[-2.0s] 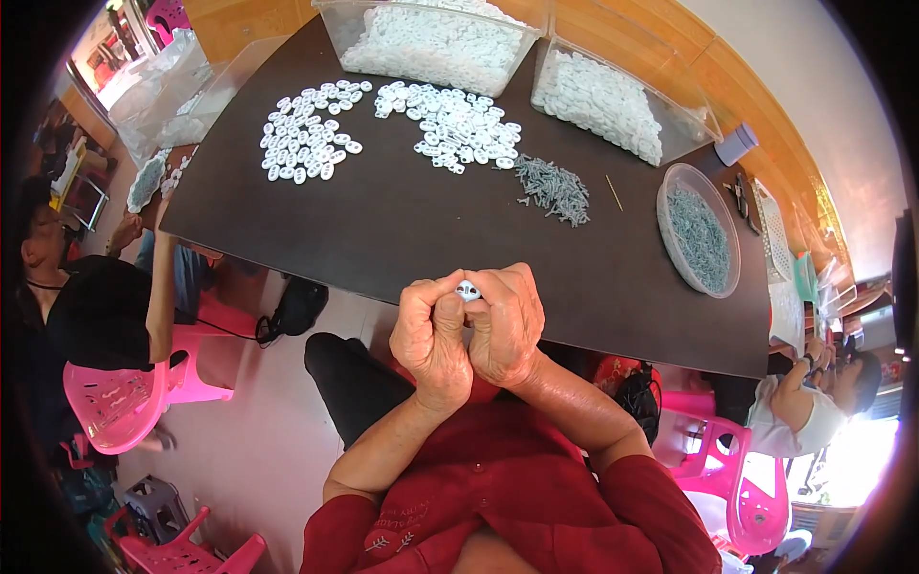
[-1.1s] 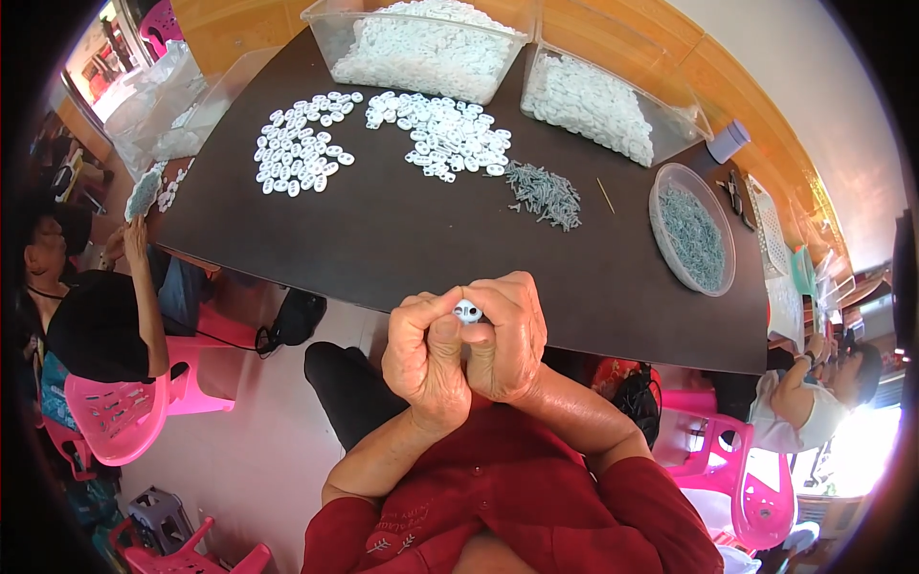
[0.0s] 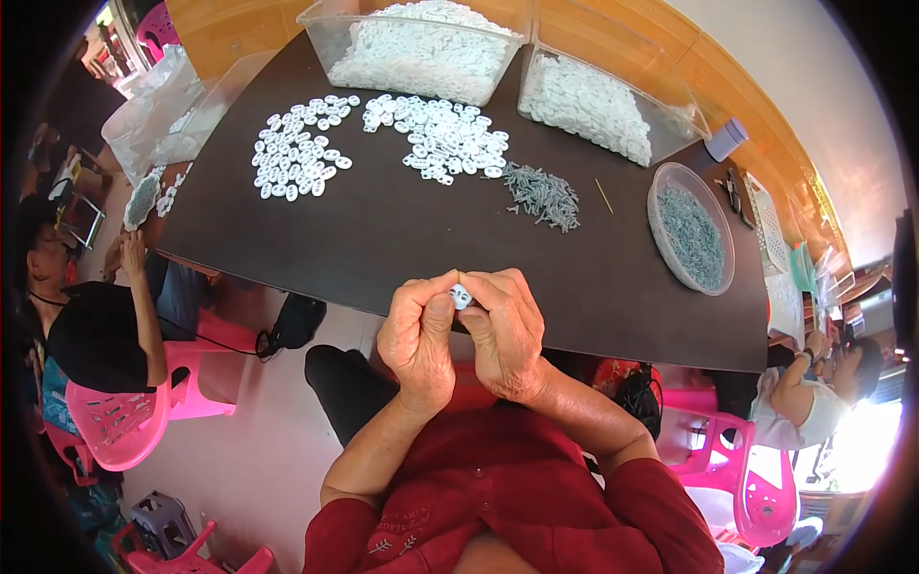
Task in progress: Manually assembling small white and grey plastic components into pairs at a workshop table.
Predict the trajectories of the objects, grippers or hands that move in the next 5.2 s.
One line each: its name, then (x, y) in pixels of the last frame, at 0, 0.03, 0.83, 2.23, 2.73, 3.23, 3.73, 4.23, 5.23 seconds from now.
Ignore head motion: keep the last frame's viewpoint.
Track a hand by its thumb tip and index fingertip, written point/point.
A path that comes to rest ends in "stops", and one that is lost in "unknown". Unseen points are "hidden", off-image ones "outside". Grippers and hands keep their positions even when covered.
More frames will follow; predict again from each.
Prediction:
white oval plastic piece: hidden hidden hidden hidden hidden (453, 199) (465, 263) (462, 273) (456, 270)
left hand: (444, 300)/(452, 282) (443, 300)/(451, 282) (436, 268)/(440, 255) (414, 191)/(437, 173) (424, 183)/(439, 176) (454, 208)/(454, 196) (462, 258)/(465, 260) (460, 268)/(463, 271) (455, 269)/(461, 264)
right hand: (466, 305)/(469, 278) (466, 304)/(468, 278) (600, 114)/(603, 101) (496, 193)/(493, 188) (493, 197)/(495, 195) (504, 215)/(502, 206) (485, 265)/(483, 249) (480, 275)/(476, 257) (473, 265)/(471, 263)

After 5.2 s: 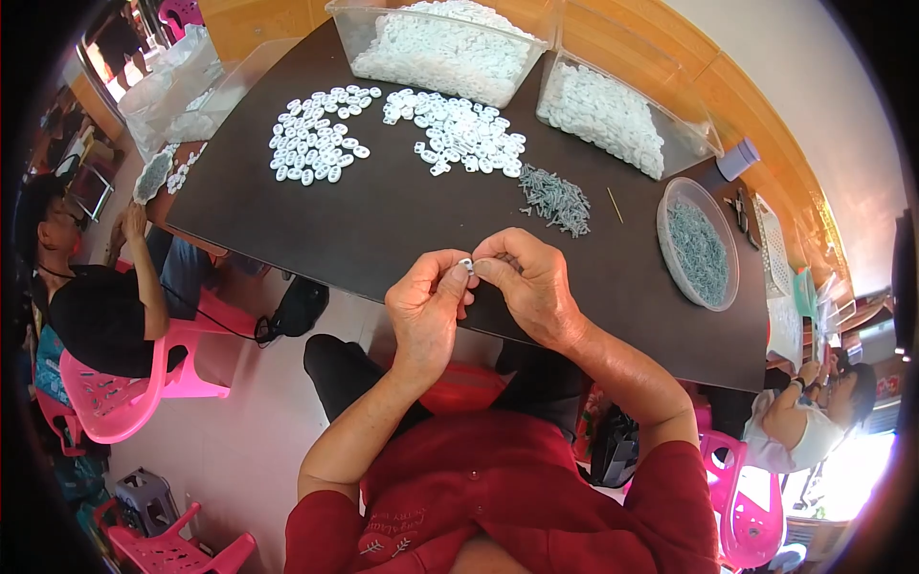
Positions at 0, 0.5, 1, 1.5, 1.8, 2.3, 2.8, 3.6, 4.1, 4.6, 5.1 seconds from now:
white oval plastic piece: hidden hidden hidden (477, 188) (487, 213) (480, 229) (480, 238) (469, 255) (478, 259) (473, 262) (465, 268)
left hand: (465, 264)/(471, 260) (460, 260)/(468, 258) (457, 254)/(462, 249) (458, 259)/(462, 253) (456, 260)/(460, 252) (455, 260)/(460, 253) (453, 258)/(459, 254) (451, 258)/(459, 257) (453, 275)/(458, 259) stops
right hand: (482, 262)/(480, 260) (476, 253)/(477, 254) (504, 171)/(505, 165) (491, 191)/(484, 185) (501, 203)/(493, 194) (488, 233)/(486, 222) (486, 241)/(497, 237) (482, 251)/(480, 243) (491, 257)/(482, 246) (486, 260)/(481, 247) (479, 269)/(475, 256)

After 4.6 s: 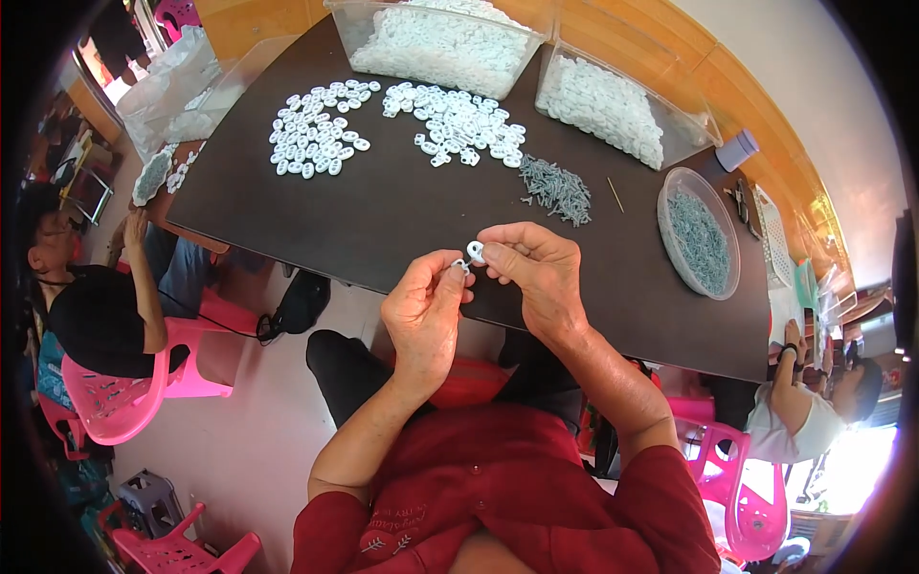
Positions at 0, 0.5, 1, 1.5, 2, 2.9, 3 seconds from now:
white oval plastic piece: (475, 251) (468, 257) (470, 260) (473, 260) (472, 264) (465, 271) (465, 271)
right hand: (489, 249)/(483, 236) (482, 258)/(477, 245) (484, 273)/(478, 254) (481, 280)/(478, 250) (478, 280)/(479, 252) (470, 287)/(472, 260) (470, 287)/(472, 260)

